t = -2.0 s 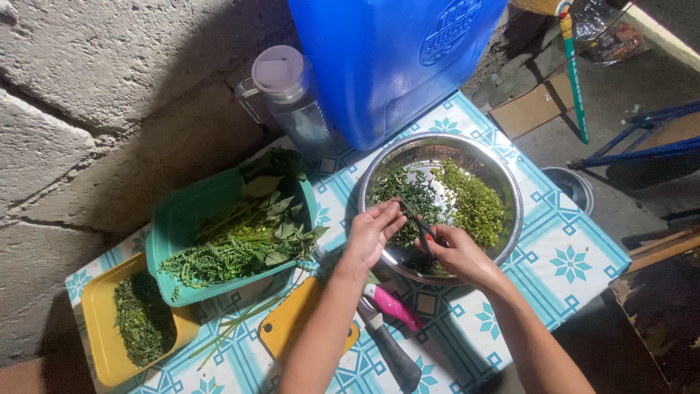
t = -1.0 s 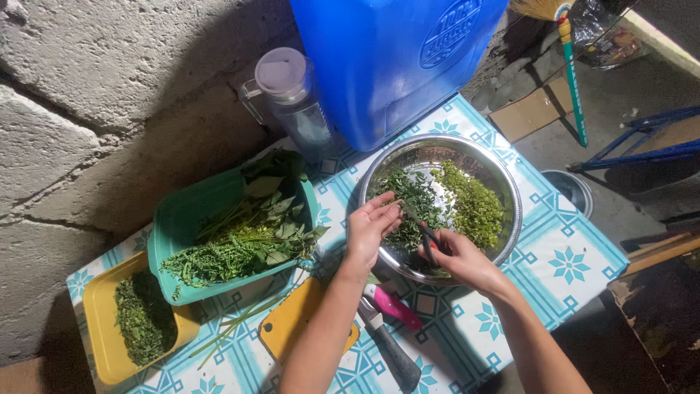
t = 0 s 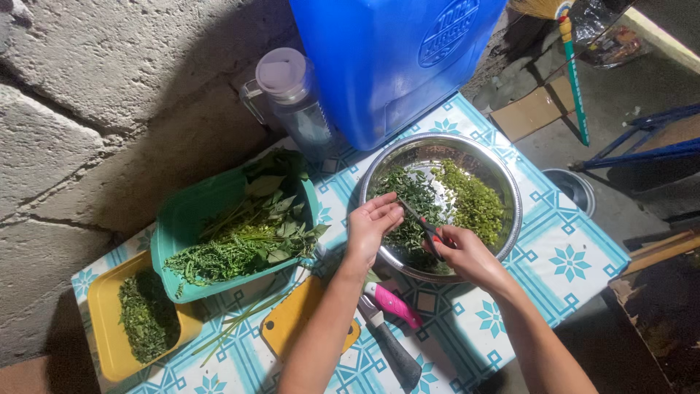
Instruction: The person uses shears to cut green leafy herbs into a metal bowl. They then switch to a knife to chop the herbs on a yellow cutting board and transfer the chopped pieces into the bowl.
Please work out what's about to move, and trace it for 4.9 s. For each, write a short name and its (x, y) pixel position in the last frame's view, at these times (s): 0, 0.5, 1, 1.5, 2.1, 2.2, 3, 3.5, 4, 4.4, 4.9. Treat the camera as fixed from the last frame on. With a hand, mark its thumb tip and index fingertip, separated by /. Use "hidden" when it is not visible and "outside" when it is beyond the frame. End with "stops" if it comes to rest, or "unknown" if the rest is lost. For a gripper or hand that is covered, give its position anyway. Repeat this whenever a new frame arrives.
black and red shears: (424, 227) (422, 227) (423, 228) (424, 232) (431, 229) (426, 232) (431, 227) (431, 229) (428, 237) (438, 228) (390, 254)
left hand: (398, 211)/(395, 195) (399, 210)/(397, 197) (401, 211)/(396, 192) (398, 207)/(394, 196) (400, 208)/(393, 192) (401, 209)/(396, 193) (399, 206)/(390, 191) (402, 209)/(388, 187) (410, 227)/(405, 213) (353, 248)/(353, 238) (317, 267)/(319, 256)
right hand: (433, 245)/(428, 249) (428, 244)/(426, 249) (430, 249)/(432, 251) (426, 249)/(426, 252) (430, 248)/(431, 252) (424, 251)/(431, 254) (434, 242)/(431, 246) (432, 246)/(429, 251) (437, 251)/(446, 236) (445, 248)/(457, 230) (401, 276)/(408, 260)

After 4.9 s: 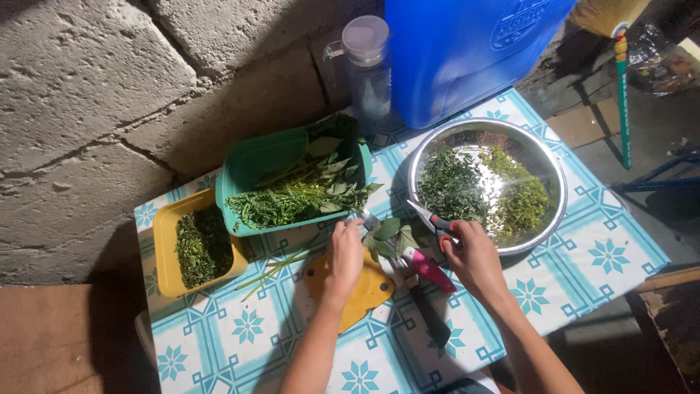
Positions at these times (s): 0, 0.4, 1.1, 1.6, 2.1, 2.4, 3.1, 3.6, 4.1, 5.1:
black and red shears: (435, 221) (418, 226) (456, 192) (478, 168) (471, 191) (472, 188) (469, 195) (466, 192) (465, 194) (470, 197)
small bunch of broad green leaves: (389, 235) (392, 236) (445, 209) (464, 182) (445, 161) (445, 161) (439, 163) (441, 165) stops
left hand: (360, 230)/(362, 221) (376, 236)/(376, 234) (450, 198)/(447, 200) (450, 185)/(462, 178) (446, 173)/(447, 166) (448, 172)/(448, 166) (444, 172)/(442, 167) (446, 175)/(445, 170) (447, 176)/(443, 171) (450, 180)/(444, 177)
right hand: (445, 241)/(452, 229) (427, 246)/(432, 233) (456, 212)/(451, 209) (475, 183)/(471, 180) (466, 207)/(470, 212) (467, 197)/(470, 209) (465, 201)/(472, 220) (463, 203)/(468, 218) (463, 205)/(466, 219) (475, 212)/(472, 223)

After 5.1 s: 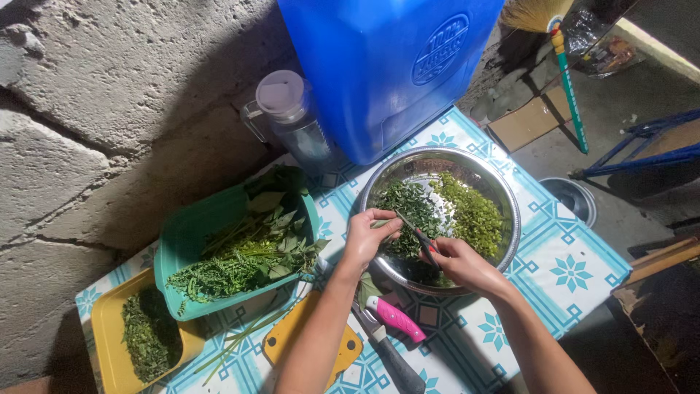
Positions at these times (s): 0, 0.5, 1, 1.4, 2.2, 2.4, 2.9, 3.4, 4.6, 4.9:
black and red shears: (421, 238) (422, 222) (426, 215) (415, 239) stops
small bunch of broad green leaves: (384, 222) (399, 230) (393, 227) (380, 222) stops
left hand: (399, 221)/(394, 216) (404, 229)/(409, 225) (399, 230)/(400, 219) (388, 220)/(389, 210) (389, 217)/(388, 209) (389, 215)/(389, 208) (388, 217)/(390, 209) (386, 215)/(388, 207) (390, 222)/(388, 216) (386, 217)/(386, 212)
right hand: (427, 254)/(427, 263) (423, 237)/(419, 233) (426, 233)/(420, 220) (410, 259)/(420, 260) (410, 254)/(414, 259) (412, 253)/(415, 258) (412, 255)/(416, 259) (417, 251)/(417, 255) (422, 253)/(420, 256) (413, 257)/(414, 257)

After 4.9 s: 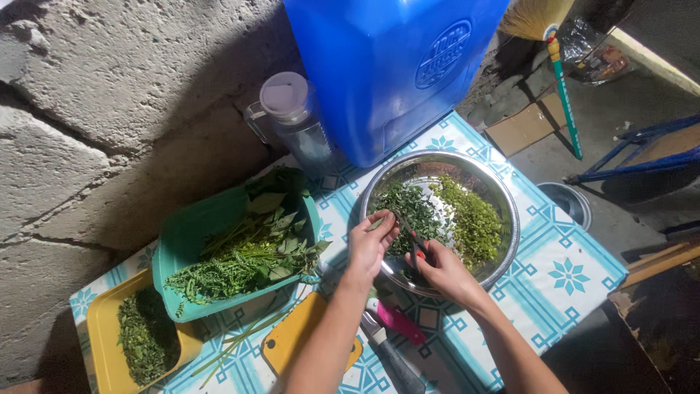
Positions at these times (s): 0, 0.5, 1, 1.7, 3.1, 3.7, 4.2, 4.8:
black and red shears: (413, 239) (416, 235) (416, 238) (414, 239) (425, 211) (417, 238) stops
small bunch of broad green leaves: (381, 221) (383, 220) (384, 221) (385, 222) (408, 227) (389, 221) stops
left hand: (388, 219)/(387, 214) (389, 217)/(392, 211) (392, 220)/(393, 211) (392, 221)/(393, 212) (410, 228)/(411, 224) (393, 222)/(395, 213) (390, 217)/(390, 211) (392, 221)/(395, 215)
right hand: (414, 259)/(416, 259) (419, 252)/(417, 255) (417, 256)/(415, 259) (415, 257)/(415, 261) (422, 224)/(416, 226) (411, 256)/(420, 259) (412, 259)/(421, 265) (414, 257)/(425, 266)

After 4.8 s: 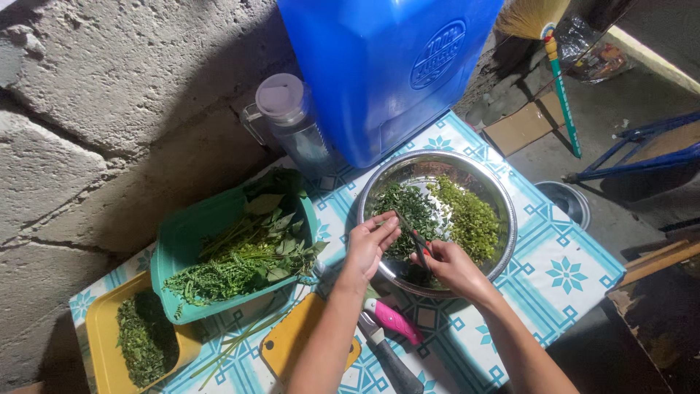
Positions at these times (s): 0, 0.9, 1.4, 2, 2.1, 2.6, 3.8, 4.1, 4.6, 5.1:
black and red shears: (417, 238) (418, 241) (416, 234) (421, 238) (421, 240) (414, 237) (423, 221) (432, 223) (423, 222) (420, 236)
small bunch of broad green leaves: (386, 221) (385, 218) (390, 218) (387, 220) (385, 217) (391, 218) (411, 224) (418, 225) (392, 223) (391, 218)
left hand: (392, 221)/(394, 215) (387, 218)/(388, 212) (395, 217)/(394, 211) (394, 217)/(394, 211) (390, 215)/(390, 210) (394, 217)/(393, 212) (403, 227)/(409, 220) (407, 230)/(413, 224) (394, 221)/(384, 204) (397, 219)/(388, 205)
right hand: (413, 257)/(424, 265) (414, 261)/(422, 266) (414, 253)/(422, 261) (425, 255)/(422, 258) (415, 258)/(427, 266) (409, 252)/(417, 263) (424, 235)/(424, 230) (429, 233)/(427, 229) (415, 243)/(423, 241) (419, 255)/(427, 258)

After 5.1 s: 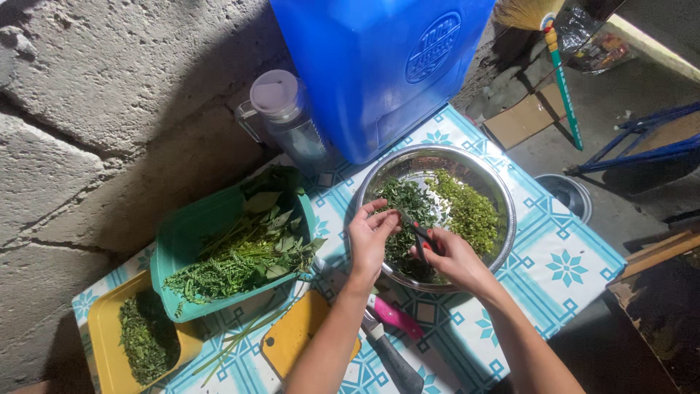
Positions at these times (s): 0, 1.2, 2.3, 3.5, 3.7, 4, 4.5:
right hand: (417, 251)/(426, 253) (422, 250)/(426, 254) (428, 252)/(426, 254) (423, 250)/(420, 252) (425, 249)/(423, 251) (428, 247)/(432, 245) (432, 247)/(440, 240)

